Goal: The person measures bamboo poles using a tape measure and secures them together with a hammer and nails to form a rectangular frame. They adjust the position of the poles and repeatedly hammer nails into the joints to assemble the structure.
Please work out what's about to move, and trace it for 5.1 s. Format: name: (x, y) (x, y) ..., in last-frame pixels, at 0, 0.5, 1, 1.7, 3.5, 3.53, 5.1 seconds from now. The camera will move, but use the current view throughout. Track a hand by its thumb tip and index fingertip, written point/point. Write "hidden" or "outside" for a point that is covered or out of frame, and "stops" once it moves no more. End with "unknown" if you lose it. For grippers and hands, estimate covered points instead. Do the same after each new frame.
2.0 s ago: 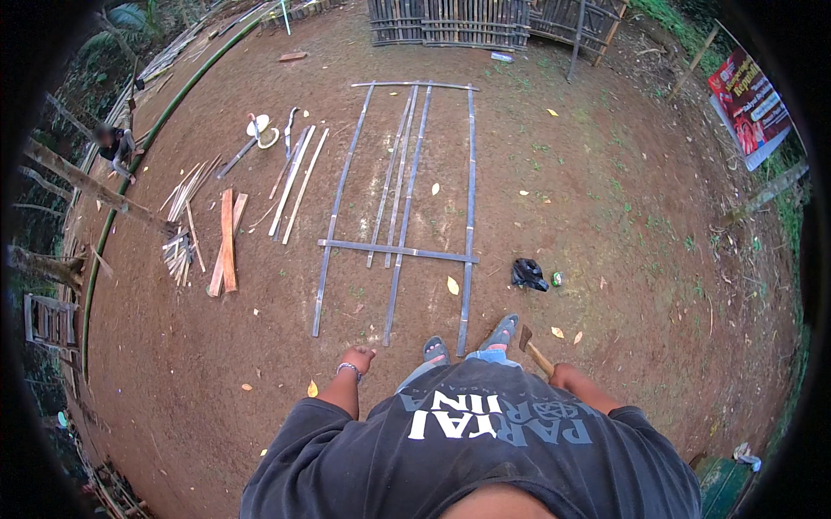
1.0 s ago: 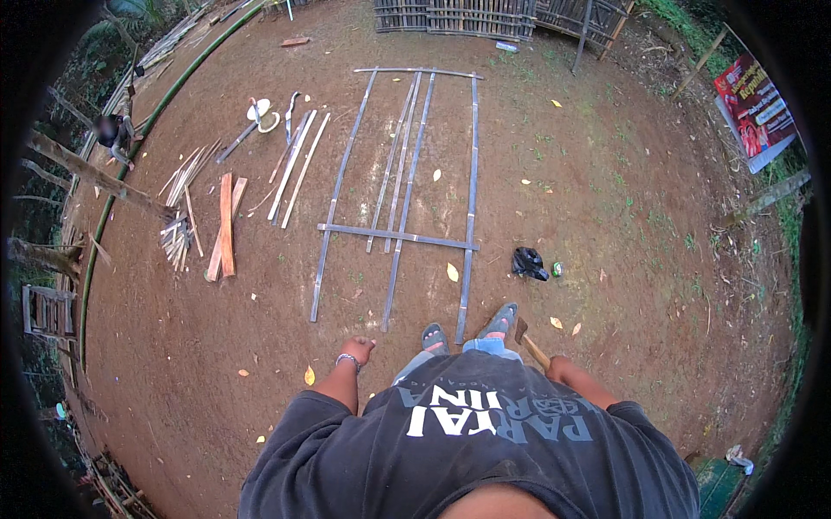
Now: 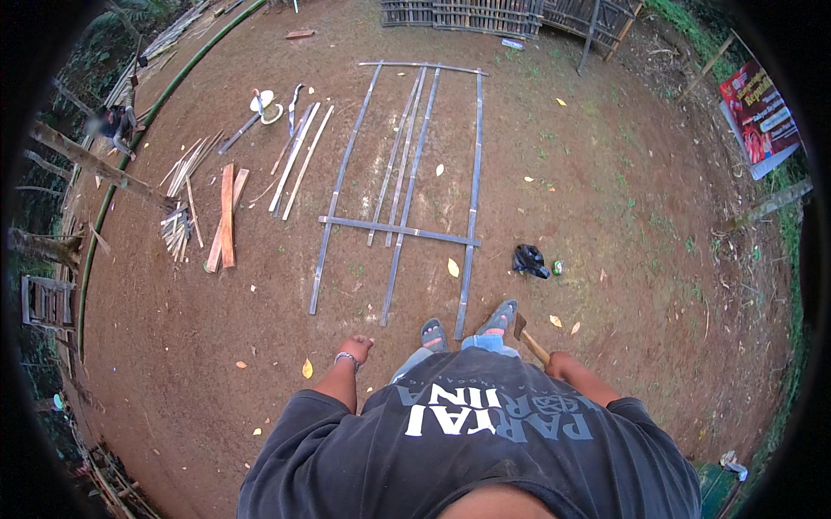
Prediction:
wooden-handled hatchet: (532, 343) (530, 344) (533, 342) (531, 334) (499, 271) stops
long dark bamboo slat: (409, 192) (409, 192) (409, 192) (409, 192) (403, 219) (404, 218) (438, 202)
left hand: (373, 340)/(368, 344) (375, 339)/(368, 345) (373, 333)/(367, 338) (377, 330)/(370, 334) (396, 267)/(390, 264) (396, 268)/(390, 264) (430, 282)/(425, 266)
right hand: (545, 377)/(550, 373) (544, 375)/(549, 372) (547, 374)/(551, 369) (547, 367)/(550, 364) (495, 290)/(509, 283) (490, 289)/(504, 281) (470, 282)/(477, 279)

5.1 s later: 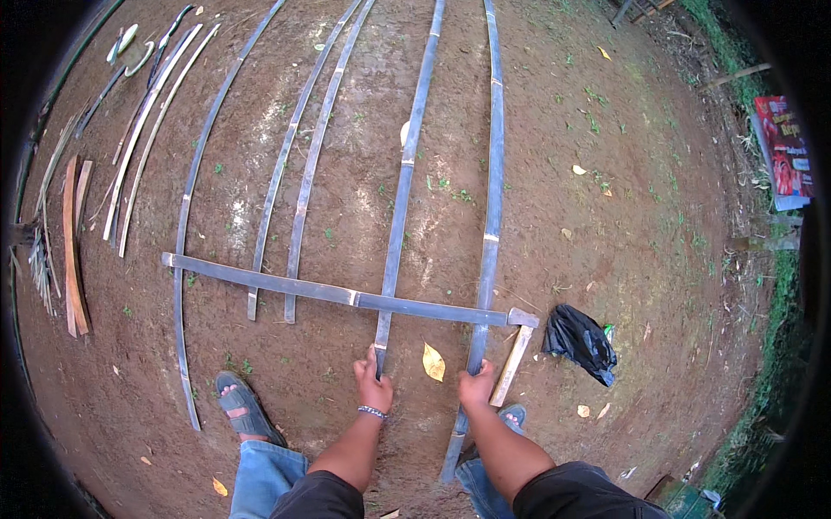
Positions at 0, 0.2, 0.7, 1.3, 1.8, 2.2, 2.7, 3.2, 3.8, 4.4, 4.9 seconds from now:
wooden-handled hatchet: (514, 356) (514, 356) (514, 356) (514, 356) (514, 356) (514, 356) (514, 356) (518, 347) (471, 415) (439, 412) (85, 144)
black plastic bag: (579, 341) (579, 341) (579, 341) (579, 341) (579, 341) (579, 341) (579, 341) (579, 341) (579, 341) (583, 348) (639, 340)
long dark bamboo slat: (401, 208) (403, 210) (411, 214) (436, 215) (439, 247) (452, 258) (452, 263) (461, 81) stops
left hand: (385, 381)/(373, 350) (383, 382)/(373, 351) (385, 385)/(376, 353) (416, 379)/(408, 345) (423, 377)/(417, 344) (441, 376)/(432, 344) (445, 381)/(432, 346) (387, 481)/(382, 454) (478, 416)/(470, 413) (452, 416)/(443, 409) (97, 186)/(99, 176)
right hand: (463, 374)/(475, 365) (465, 373)/(478, 362) (464, 370)/(476, 360) (460, 367)/(475, 356) (459, 365)/(479, 352) (458, 366)/(477, 348) (477, 366)/(500, 350) (501, 372)/(522, 365) (533, 427)/(556, 402) (586, 369)/(590, 366) (647, 348)/(647, 347)

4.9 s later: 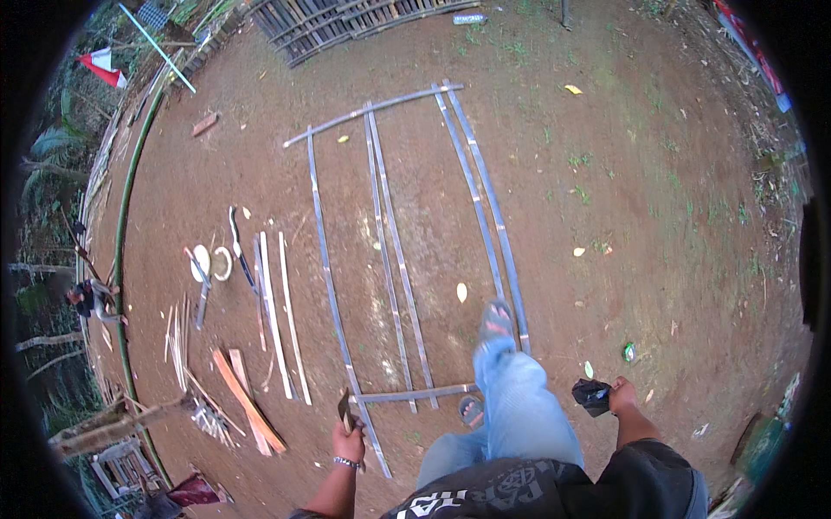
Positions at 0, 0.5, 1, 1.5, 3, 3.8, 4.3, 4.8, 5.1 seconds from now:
wooden-handled hatchet: (347, 418) (316, 251) (322, 95) (314, 61) (419, 75) (414, 56) stops
black plastic bag: (592, 396) (527, 219) (496, 84) (490, 41) (487, 88) (503, 103) (505, 106) (506, 107) (510, 113)
long dark bamboo slat: (479, 211) (479, 211) (479, 211) (479, 211) (479, 211) (479, 211) (462, 188) (461, 183) (463, 179)
left hand: (360, 424)/(359, 421) (322, 273)/(313, 279) (316, 105)/(312, 109) (301, 63)/(302, 70) (414, 85)/(409, 76) (474, 77)/(479, 76) (433, 94)/(434, 90) stops
right hand: (613, 389)/(614, 387) (557, 248)/(556, 246) (525, 113)/(529, 113) (398, 145)/(406, 148) (498, 127)/(501, 125) (497, 104)/(504, 108) (500, 107)/(503, 106) (497, 106)/(503, 105) (516, 126)/(517, 123)

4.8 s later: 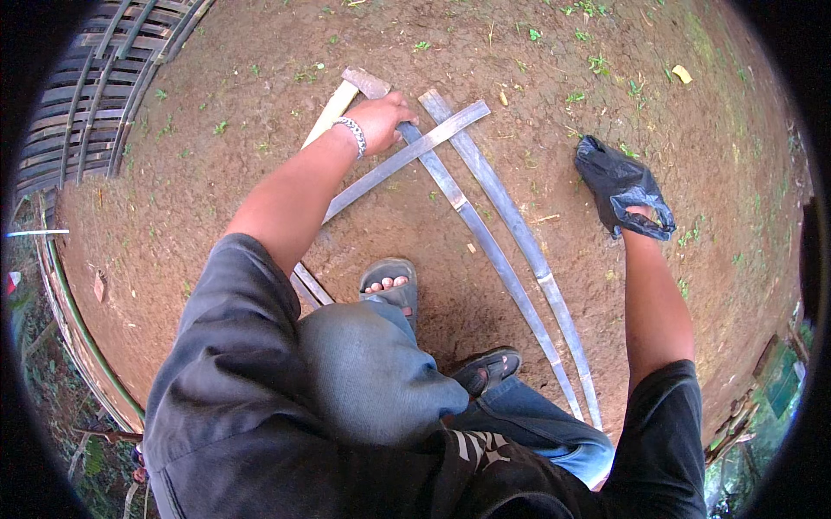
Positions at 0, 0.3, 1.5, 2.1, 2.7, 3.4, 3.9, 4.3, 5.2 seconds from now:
wooden-handled hatchet: (334, 110) (334, 110) (334, 110) (334, 110) (334, 110) (334, 110) (334, 110) (334, 110) (313, 138)
long dark bamboo slat: (496, 257) (499, 257) (496, 246) (496, 243) (496, 242) (497, 240) (492, 234) stops
left hand: (396, 138)/(413, 122) (397, 132)/(414, 119) (396, 124)/(409, 107) (399, 124)/(407, 105) (400, 123)/(406, 104) (407, 160)/(410, 136) (400, 174)/(411, 154) (476, 217)/(478, 214) (427, 271)/(425, 266)
right hand: (589, 166)/(591, 145) (632, 228)/(632, 215) (518, 300)/(521, 298) (519, 299)/(522, 295) (520, 297)/(522, 295) (521, 298)/(524, 295) (506, 265)/(510, 259) (477, 221)/(482, 216) (309, 157)/(320, 134)

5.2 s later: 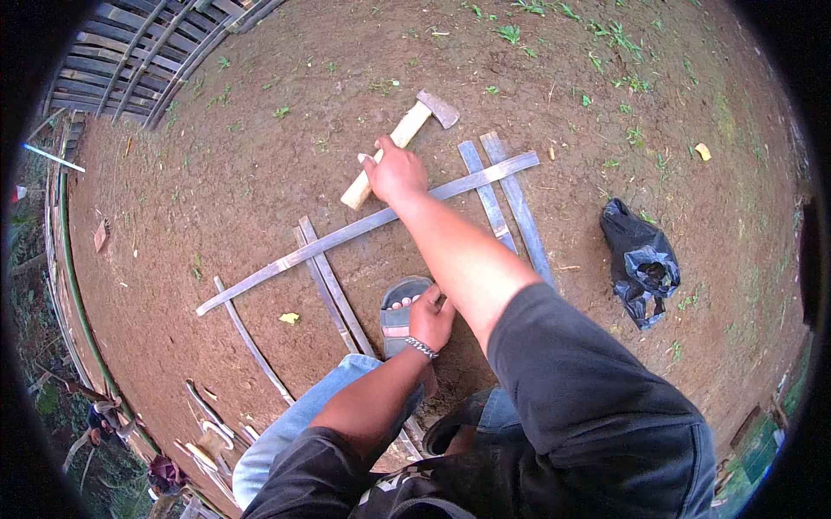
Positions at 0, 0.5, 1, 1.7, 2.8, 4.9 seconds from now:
wooden-handled hatchet: (397, 143) (567, 181) (571, 240) (525, 213) (510, 197) (513, 207)
left hand: (451, 298)/(450, 293) (470, 195)/(465, 190) (478, 177)/(478, 174) (482, 179)/(481, 177) (480, 182)/(480, 178) (474, 183)/(478, 170)
right hand: (367, 164)/(380, 146) (544, 219)/(551, 192) (536, 289)/(551, 265) (523, 267)/(537, 239) (524, 255)/(532, 222) (530, 256)/(536, 221)

